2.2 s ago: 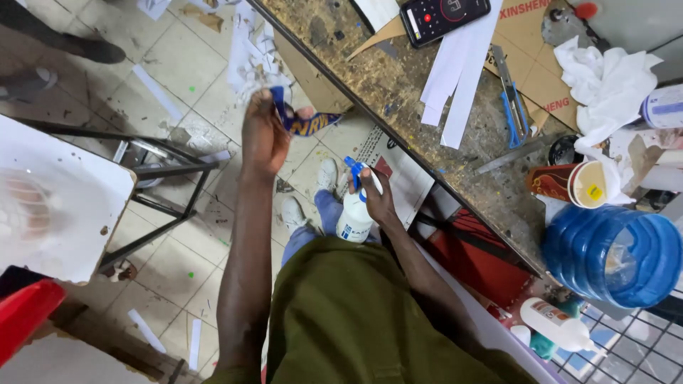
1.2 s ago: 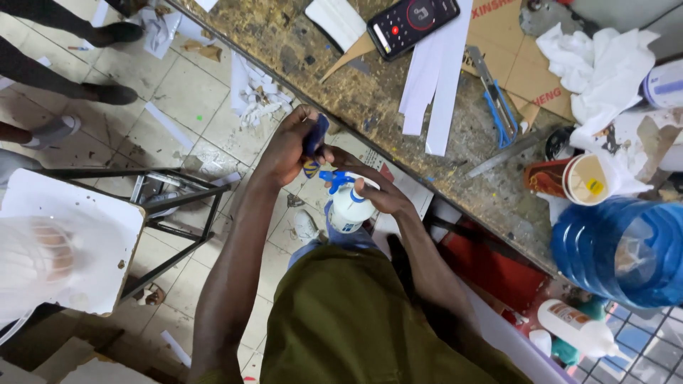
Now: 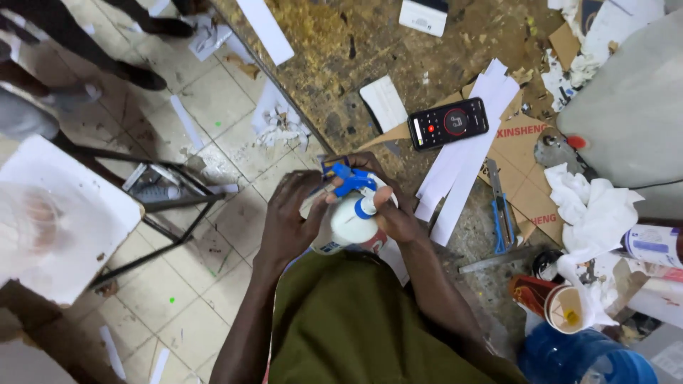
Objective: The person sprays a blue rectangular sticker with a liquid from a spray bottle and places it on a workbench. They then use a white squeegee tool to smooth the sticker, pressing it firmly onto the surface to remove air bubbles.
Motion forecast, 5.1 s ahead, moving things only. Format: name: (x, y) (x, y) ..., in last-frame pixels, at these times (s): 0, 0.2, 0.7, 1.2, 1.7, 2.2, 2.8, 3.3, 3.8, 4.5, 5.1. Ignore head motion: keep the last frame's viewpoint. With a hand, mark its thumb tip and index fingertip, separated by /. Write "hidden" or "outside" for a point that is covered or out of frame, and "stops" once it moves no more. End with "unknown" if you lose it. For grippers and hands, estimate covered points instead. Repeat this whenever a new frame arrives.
blue sticker with gold lettering: (330, 171) (339, 151) (373, 19) outside outside outside outside outside outside outside outside
white spray bottle with blue trigger: (350, 217) (350, 201) (365, 195) (371, 146) (338, 116) (328, 67) (390, 27) outside outside outside outside
left hand: (330, 193)/(328, 177) (332, 170)/(340, 169) outside/(365, 1) outside outside outside outside outside outside outside outside
right hand: (383, 201)/(336, 182) (399, 175)/(344, 153) (422, 166)/(375, 160) (457, 97)/(399, 109) (441, 71)/(387, 67) (451, 41)/(399, 20) outside outside outside outside outside

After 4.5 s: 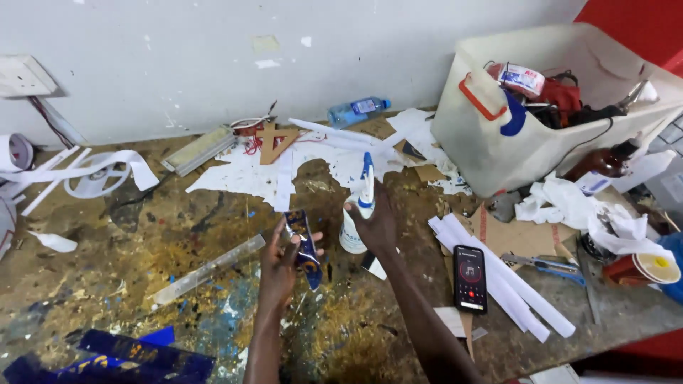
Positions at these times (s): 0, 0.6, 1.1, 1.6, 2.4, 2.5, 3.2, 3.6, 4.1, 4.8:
blue sticker with gold lettering: (303, 245) (246, 246) (165, 248) (184, 249) (213, 244) (229, 244) (306, 250) (298, 243) (266, 244) (284, 262)
white spray bottle with blue trigger: (357, 219) (359, 212) (359, 212) (359, 212) (359, 212) (359, 212) (359, 212) (356, 214) (350, 266) outside
clear acrylic strip: (209, 270) (209, 270) hidden hidden (283, 273) (294, 278) (301, 303) stops
left hand: (295, 241)/(287, 219) (233, 241)/(224, 218) (147, 242)/(151, 220) (161, 243)/(165, 222) (199, 239)/(208, 213) (215, 240)/(225, 215) (297, 245)/(295, 221) (292, 241)/(286, 217) (255, 240)/(264, 217) (271, 263)/(276, 235)
right hand: (343, 203)/(372, 179) (279, 267)/(279, 254) (254, 245)/(246, 227) (243, 251)/(245, 230) (301, 277)/(300, 272) (314, 284)/(315, 278) (355, 264)/(353, 253) (342, 190)/(365, 163) (333, 225)/(327, 216) (355, 321)/(354, 316)

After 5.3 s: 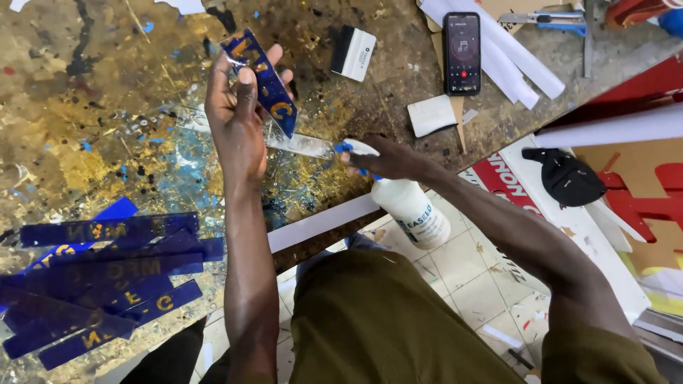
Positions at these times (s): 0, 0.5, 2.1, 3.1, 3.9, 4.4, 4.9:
blue sticker with gold lettering: (263, 80) (211, 76) (153, 60) (269, 63) (236, 62) (255, 76) (258, 101)
white spray bottle with blue trigger: (406, 203) (383, 205) (369, 209) outside outside stops
left hand: (247, 77)/(236, 40) (187, 78)/(181, 38) (119, 55)/(129, 16) (252, 60)/(234, 29) (203, 55)/outside (192, 62)/(196, 50) (180, 89)/(185, 84)
right hand: (343, 158)/(355, 167) (324, 152)/(331, 155) (308, 129)/(334, 159) outside (306, 85)/(276, 68) (314, 88)/(305, 97) (343, 107)/(347, 115)

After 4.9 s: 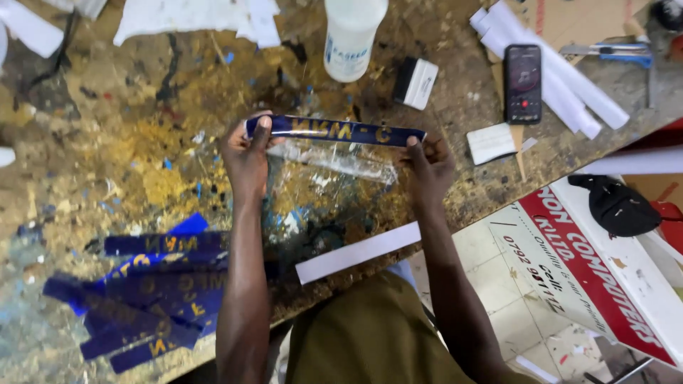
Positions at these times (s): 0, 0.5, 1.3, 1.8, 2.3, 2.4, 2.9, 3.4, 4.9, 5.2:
blue sticker with gold lettering: (333, 130) (329, 153) (321, 155) stops
left hand: (266, 119)/(269, 114) (257, 139)/(257, 140) (253, 136)/(254, 134) (249, 141)/(248, 130) (243, 146)/(241, 131) (242, 146)/(240, 132) (250, 152)/(244, 134) (247, 148)/(242, 134) (250, 145)/(247, 138) (250, 147)/(250, 141)
right hand: (413, 137)/(414, 144) (406, 162)/(404, 166) (392, 169)/(395, 171) (393, 168)/(393, 172) (394, 168)/(394, 171) (395, 167)/(394, 170) (395, 167)/(393, 169) (396, 169)/(394, 170) (396, 166)/(397, 162) (393, 172)/(397, 170)

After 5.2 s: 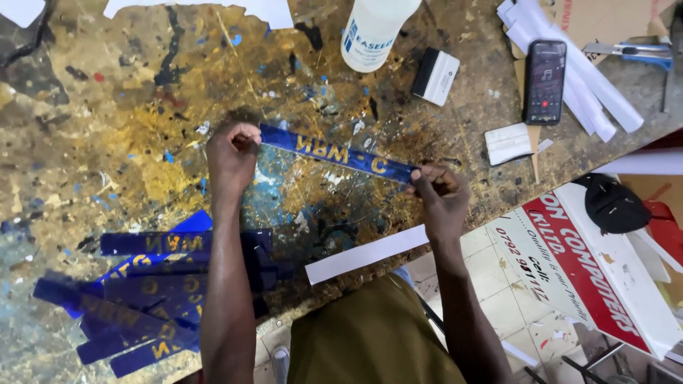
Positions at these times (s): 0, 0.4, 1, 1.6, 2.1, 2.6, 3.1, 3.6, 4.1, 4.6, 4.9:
left hand: (258, 138)/(259, 132) (254, 136)/(260, 131) (251, 143)/(261, 133) (253, 140)/(265, 139) (251, 139)/(263, 139) (254, 143)/(263, 143) (253, 144)/(262, 146) (251, 149)/(260, 147) (253, 153)/(263, 148) (262, 149)/(263, 141) (268, 138)/(264, 134)

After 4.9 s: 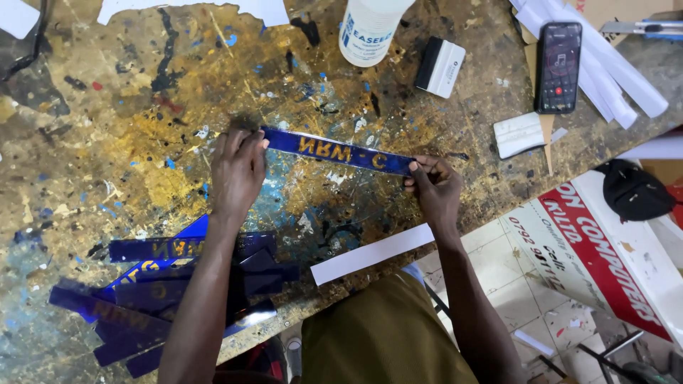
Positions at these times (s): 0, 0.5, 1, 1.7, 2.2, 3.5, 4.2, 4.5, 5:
left hand: (265, 140)/(261, 136) (262, 136)/(263, 129) (290, 157)/(284, 141) (382, 195)/(360, 149) (409, 206)/(394, 156) (405, 206)/(405, 163) (390, 196)/(379, 151) (389, 196)/(380, 151) (377, 200)/(380, 159)
right hand: (416, 162)/(417, 158) (415, 163)/(418, 159) (413, 163)/(416, 159) (413, 162)/(415, 158) (413, 163)/(416, 159) (409, 178)/(407, 161) (407, 178)/(405, 156) (398, 174)/(393, 157) (397, 175)/(393, 158)

